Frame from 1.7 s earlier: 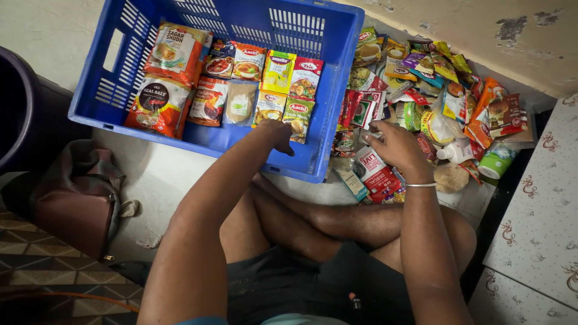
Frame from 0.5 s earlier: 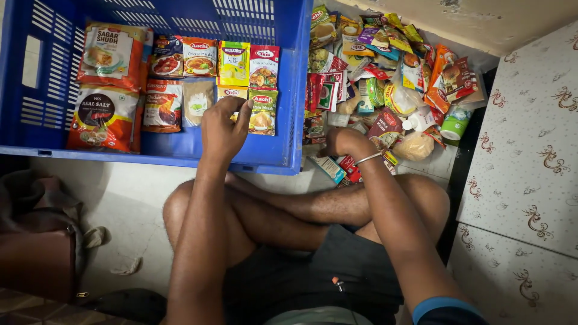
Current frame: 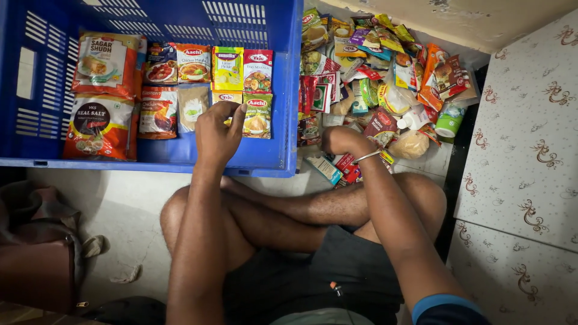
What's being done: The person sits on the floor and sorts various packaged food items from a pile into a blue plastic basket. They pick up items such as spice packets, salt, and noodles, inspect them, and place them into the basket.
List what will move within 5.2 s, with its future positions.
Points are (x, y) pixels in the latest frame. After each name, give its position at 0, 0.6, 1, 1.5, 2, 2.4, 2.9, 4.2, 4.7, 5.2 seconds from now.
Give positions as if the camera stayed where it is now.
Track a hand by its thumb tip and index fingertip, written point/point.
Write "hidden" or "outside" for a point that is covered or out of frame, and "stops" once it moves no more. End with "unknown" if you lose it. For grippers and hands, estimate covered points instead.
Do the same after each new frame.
clear spice pouch with green label: hidden (338, 143) (337, 145) (358, 106) (313, 121) (304, 117) (309, 112) (283, 113) (289, 106) (332, 67)
left hand: (244, 105)/(239, 110) (250, 109)/(246, 110) (253, 108)/(248, 109) (267, 121)/(263, 115) (284, 130)/(276, 114) (279, 123)/(275, 126) (276, 122)/(276, 113) (262, 111)/(266, 110) (260, 108)/(261, 100) (242, 102)/(238, 90)
right hand: (323, 147)/(329, 148) (346, 120)/(345, 126) (338, 132)/(342, 122) (391, 88)/(392, 85) (346, 96)/(345, 96) (331, 106)/(328, 97) (334, 104)/(328, 102) (312, 126)/(308, 112) (324, 115)/(321, 98) (357, 92)/(356, 83)

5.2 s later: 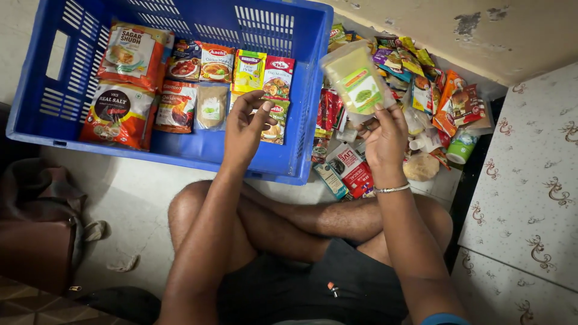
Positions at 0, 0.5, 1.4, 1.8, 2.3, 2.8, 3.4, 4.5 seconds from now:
clear spice pouch with green label: (357, 81) (298, 120) (297, 128) (325, 108) (309, 114) (220, 112) (207, 109) (210, 105)
left hand: (267, 105)/(263, 93) (258, 101)/(269, 95) (273, 115)/(268, 87) (276, 112)/(278, 101) (276, 115)/(279, 119) (206, 108)/(206, 103) (194, 90)/(193, 90) (211, 88)/(192, 74)
right hand: (380, 108)/(379, 99) (331, 140)/(334, 134) (307, 152)/(318, 123) (349, 122)/(337, 117) (342, 124)/(337, 110) (339, 120)/(337, 113) (335, 122)/(337, 115) (335, 125)/(341, 115)

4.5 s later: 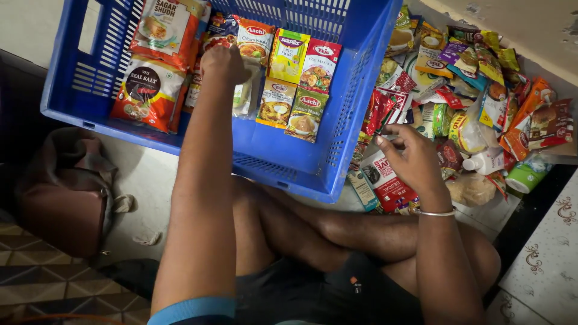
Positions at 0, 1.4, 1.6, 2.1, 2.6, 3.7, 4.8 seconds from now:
clear spice pouch with green label: (244, 92) (244, 107) stops
blue plastic basket: (226, 72) (226, 72) (226, 72) (226, 72) (226, 72) (226, 72) (195, 93)
left hand: (246, 75)/(229, 58) (425, 262)/(431, 227) (434, 294)/(462, 260) (362, 227)/(355, 211) (351, 216)/(340, 206) (401, 241)/(377, 221) (348, 235)/(332, 224)
right hand: (379, 140)/(388, 129) (420, 197)/(422, 141) (427, 222)/(370, 191) outside unknown

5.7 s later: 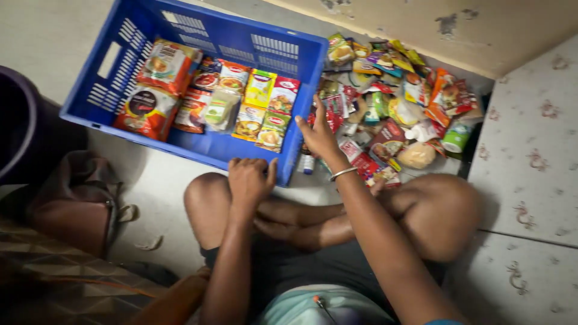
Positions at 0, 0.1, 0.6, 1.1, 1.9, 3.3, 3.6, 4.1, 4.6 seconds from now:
red 3 Roses tea packet: (319, 123) (319, 123) (319, 123) (331, 116) (331, 121) (342, 106) (345, 101) (344, 105) (341, 109)
left hand: (274, 160)/(264, 173) (274, 160)/(266, 170) (352, 205)/(346, 201) (331, 185)/(326, 188) (336, 183)/(332, 188) (321, 140)/(326, 137) (320, 138)/(315, 133) (320, 132)/(311, 131) (318, 139)/(317, 141)
right hand: (300, 119)/(319, 97) (317, 106)/(332, 88) (374, 143)/(374, 133) (339, 140)/(339, 126) (345, 133)/(344, 118) (353, 126)/(347, 119) (348, 129)/(344, 120) (346, 133)/(343, 123) (349, 128)/(350, 129)

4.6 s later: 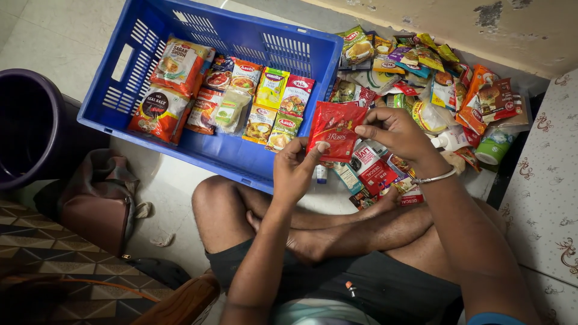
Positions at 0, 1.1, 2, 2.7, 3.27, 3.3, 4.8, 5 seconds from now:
red 3 Roses tea packet: (336, 132) (336, 132) (335, 127) (332, 130) (333, 119) (333, 118) (264, 149) (264, 149)
left hand: (323, 146)/(323, 146) (319, 147)/(322, 145) (317, 145)/(321, 148) (320, 148)/(325, 148) (296, 157)/(292, 151) (290, 157)/(286, 152) (284, 173)/(279, 177) (288, 172)/(283, 176)
right hand: (360, 132)/(362, 132) (363, 131)/(363, 129) (357, 138)/(356, 135) (357, 139)/(355, 134) (355, 132)/(354, 126) (355, 131)/(353, 124) (299, 124)/(301, 111) (341, 131)/(343, 120)

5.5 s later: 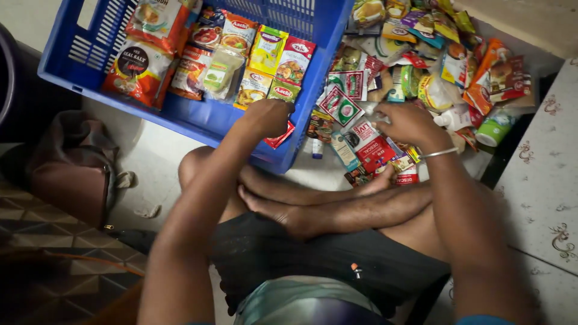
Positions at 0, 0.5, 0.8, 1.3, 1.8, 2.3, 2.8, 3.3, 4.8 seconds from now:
red 3 Roses tea packet: (279, 134) (275, 141) (276, 141) (265, 127) stops
left hand: (281, 119)/(292, 113) (278, 138)/(285, 126) (286, 125)/(283, 124) (312, 129)/(303, 112) (318, 143)/(299, 114) (301, 143)/(303, 111) (311, 128)/(310, 97) (308, 129)/(306, 96) outside
right hand: (378, 126)/(380, 112) (390, 117)/(391, 103) (384, 120)/(387, 108) (376, 135)/(378, 133) (362, 140)/(377, 123) (363, 139)/(378, 119) (362, 149)/(375, 128) (362, 143)/(367, 126) (361, 141)/(367, 125)

